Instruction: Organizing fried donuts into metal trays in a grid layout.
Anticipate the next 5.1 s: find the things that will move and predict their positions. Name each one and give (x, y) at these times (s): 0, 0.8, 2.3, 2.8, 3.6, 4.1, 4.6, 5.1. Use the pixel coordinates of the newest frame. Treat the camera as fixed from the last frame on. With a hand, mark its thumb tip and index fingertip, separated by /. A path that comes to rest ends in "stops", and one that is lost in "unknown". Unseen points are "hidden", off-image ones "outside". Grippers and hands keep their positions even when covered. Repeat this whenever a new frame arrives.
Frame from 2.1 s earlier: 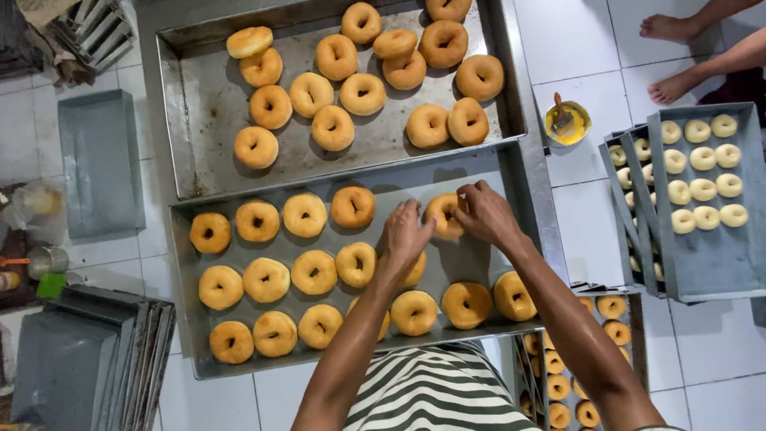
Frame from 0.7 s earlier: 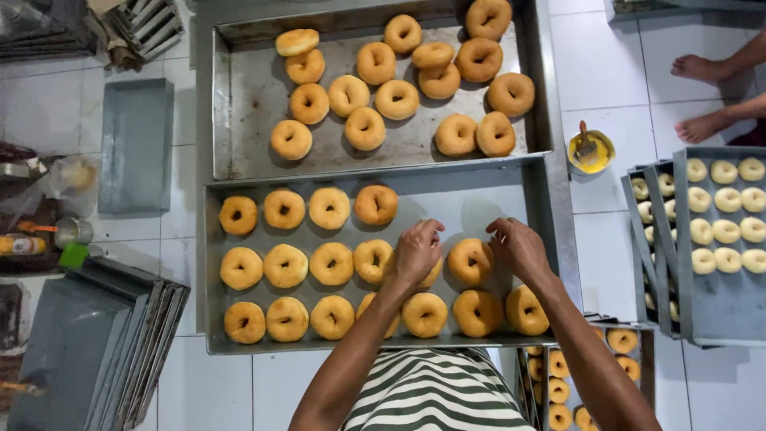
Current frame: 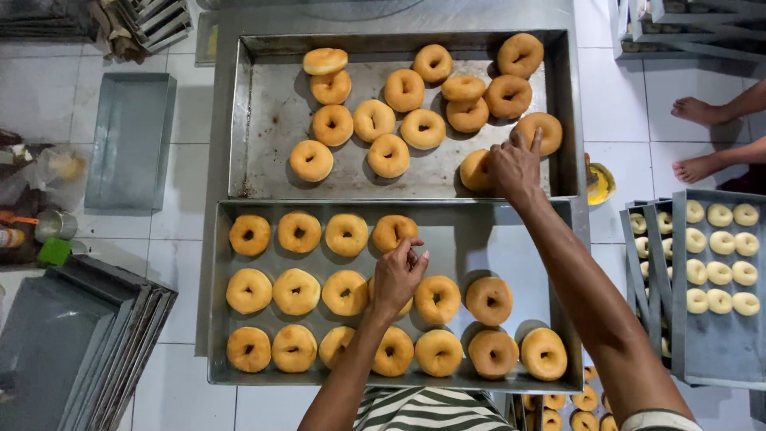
golden fried donut: (479, 171) (456, 166) (477, 236) (489, 240) (527, 270) (535, 275) (530, 272) (526, 274)
left hand: (428, 254)/(421, 246) (440, 167)/(433, 156) (445, 235)/(439, 235) (466, 234)/(465, 231) (509, 272)/(508, 263) (507, 268)/(510, 259) (509, 264)/(511, 256) (504, 262)/(510, 256)
right hand: (487, 163)/(495, 153) (478, 146)/(473, 132) (488, 219)/(496, 217) (496, 225)/(503, 220) (529, 243)/(533, 242) (538, 229)/(551, 233) (534, 241)/(544, 224) (528, 265)/(525, 221)

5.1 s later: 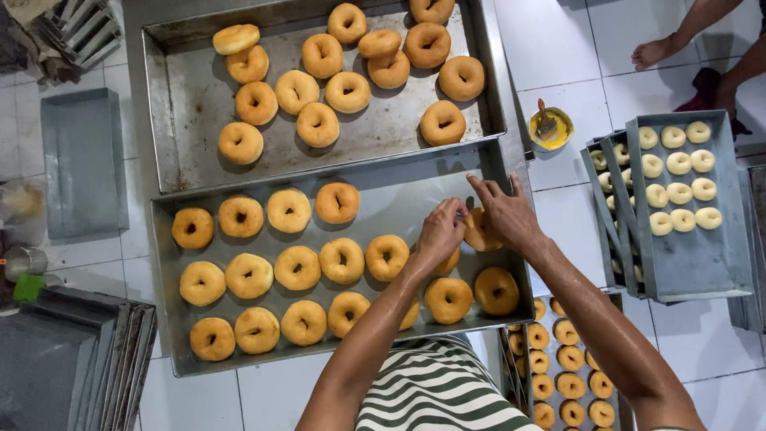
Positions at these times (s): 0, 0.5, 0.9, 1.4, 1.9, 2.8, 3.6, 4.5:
golden fried donut: (442, 123) (442, 123) (445, 126) (410, 133) (411, 138) (428, 192) (445, 190) (476, 185)
left hand: (457, 219)/(462, 212) (465, 230)/(466, 222) (424, 186)/(426, 168) (378, 148)/(375, 130) (383, 141)/(380, 137) (408, 197)/(400, 192) (428, 190)/(423, 181) (443, 199)/(440, 186)
right hand: (482, 219)/(471, 175) (484, 221)/(476, 189) (466, 145)/(467, 122) (437, 130)/(440, 114) (433, 127)/(434, 126) (449, 182)/(448, 175) (493, 172)/(495, 169) (488, 183)/(498, 186)

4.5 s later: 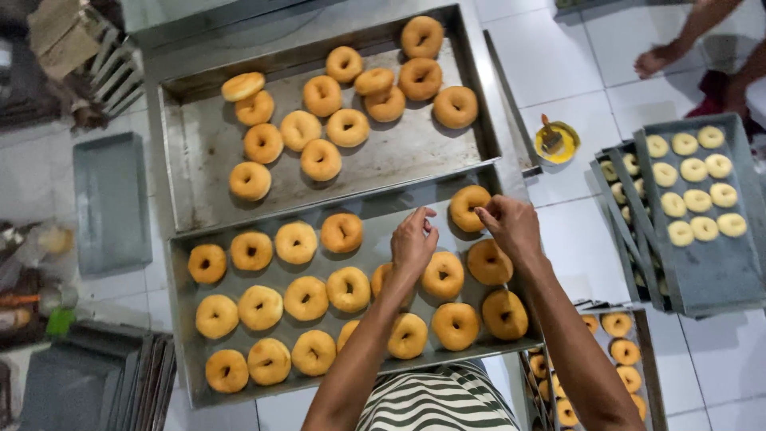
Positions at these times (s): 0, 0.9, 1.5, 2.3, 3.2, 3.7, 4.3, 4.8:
golden fried donut: (470, 208) (453, 205) stops
golden fried donut: (321, 159) (316, 165) (345, 176) (358, 167) (354, 155) (351, 146) (390, 205) (395, 217)
left hand: (434, 227)/(431, 215) (284, 196)/(278, 190) (289, 188)/(282, 180) (331, 162)/(327, 161) (338, 163)/(334, 168) (335, 152)/(331, 158) (370, 208)/(366, 207) (383, 225)/(377, 216)
right hand: (477, 210)/(488, 212) (340, 179)/(328, 168) (359, 169)/(363, 164) (378, 145)/(385, 142) (373, 140)/(373, 139) (374, 138)/(371, 135) (417, 198)/(411, 188) (432, 205)/(429, 192)

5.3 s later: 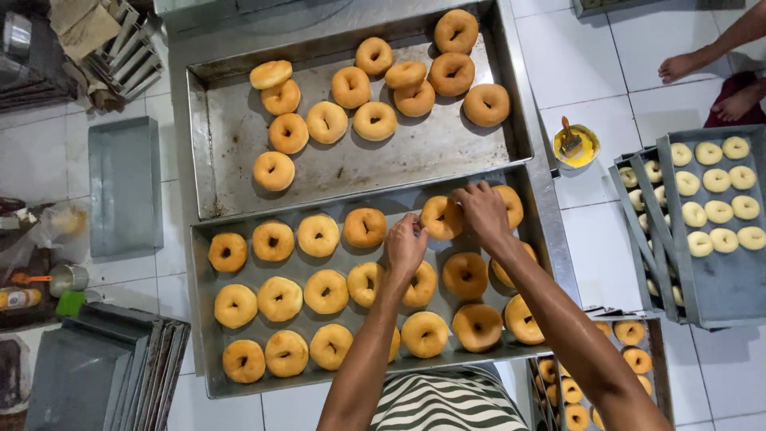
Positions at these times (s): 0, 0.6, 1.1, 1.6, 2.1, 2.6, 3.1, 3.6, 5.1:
golden fried donut: (414, 98) (414, 98) (414, 98) (414, 98) (413, 118) (418, 149) (418, 149) (416, 154) (407, 160)
left hand: (426, 228)/(419, 220) (435, 228)/(424, 212) (401, 241)/(397, 230) (376, 248)/(368, 264) (363, 243)/(360, 250) (369, 215)/(366, 207) (375, 193)/(371, 194) (347, 200)/(344, 216) (387, 163)/(384, 160)
right hand: (461, 207)/(453, 197) (473, 209)/(467, 200) (465, 192)/(475, 193) (452, 139)/(457, 129) (428, 134)/(429, 122) (453, 144)/(462, 144) (450, 145)/(459, 145) (435, 136)/(430, 130) (428, 147)/(428, 144)

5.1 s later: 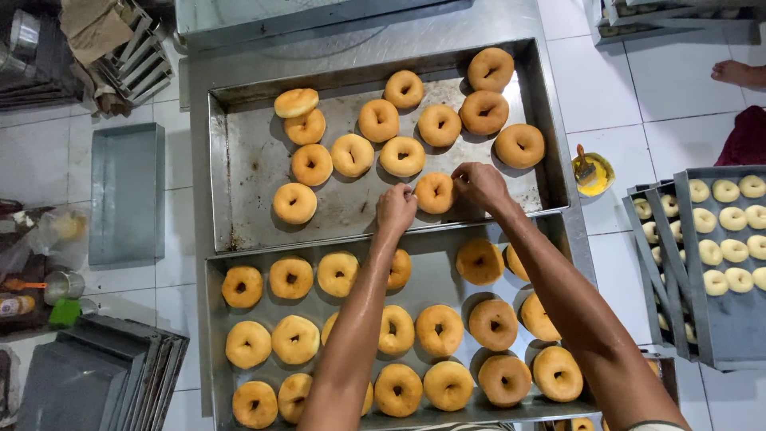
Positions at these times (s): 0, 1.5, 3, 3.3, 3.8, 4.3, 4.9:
golden fried donut: (434, 193) (434, 222) (427, 274) (431, 290) stops
left hand: (413, 193)/(408, 189) (420, 247)/(410, 234) (357, 282)/(347, 248) (358, 295)/(356, 256) (359, 347)/(348, 314) (358, 365)/(349, 325) (318, 365)/(295, 326)
right hand: (456, 180)/(456, 177) (455, 210)/(454, 202) (446, 282)/(444, 261) (401, 296)/(391, 273) (402, 341)/(395, 310) (398, 355)/(381, 321) (358, 361)/(351, 325)

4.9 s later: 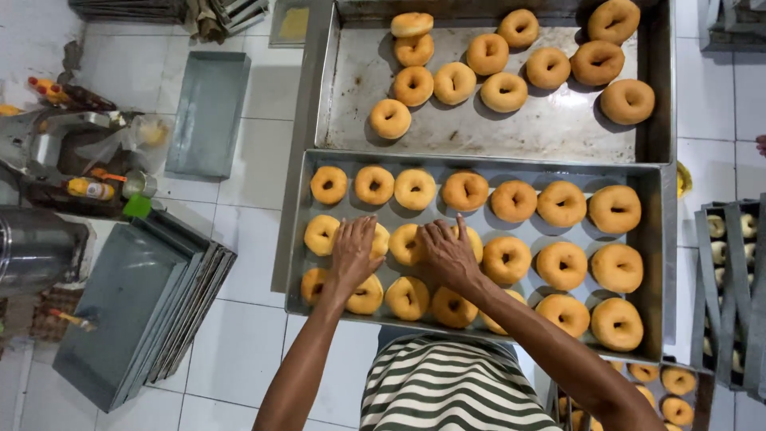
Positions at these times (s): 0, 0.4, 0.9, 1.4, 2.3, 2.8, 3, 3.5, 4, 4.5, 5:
gray rectangular metal tray: (472, 251) (472, 251) (472, 251) (472, 251) (484, 253) (476, 242) (473, 248) (458, 250) stops
left hand: (384, 260)/(374, 216) (381, 258)/(371, 213) (362, 285)/(358, 271) (354, 282)/(348, 268) (337, 273)/(332, 261) (301, 243)/(297, 235) (302, 230)/(296, 230) (299, 225)/(289, 238) (287, 234)/(285, 239) stops
right hand: (422, 264)/(423, 228) (428, 265)/(427, 225) (423, 293)/(426, 283) (423, 267)/(425, 255) (436, 164)/(435, 164) (589, 202)/(603, 202) (655, 248)/(675, 244) (650, 255)/(649, 268) (559, 225)/(567, 212) (522, 222)/(535, 207) (479, 204)/(484, 186)

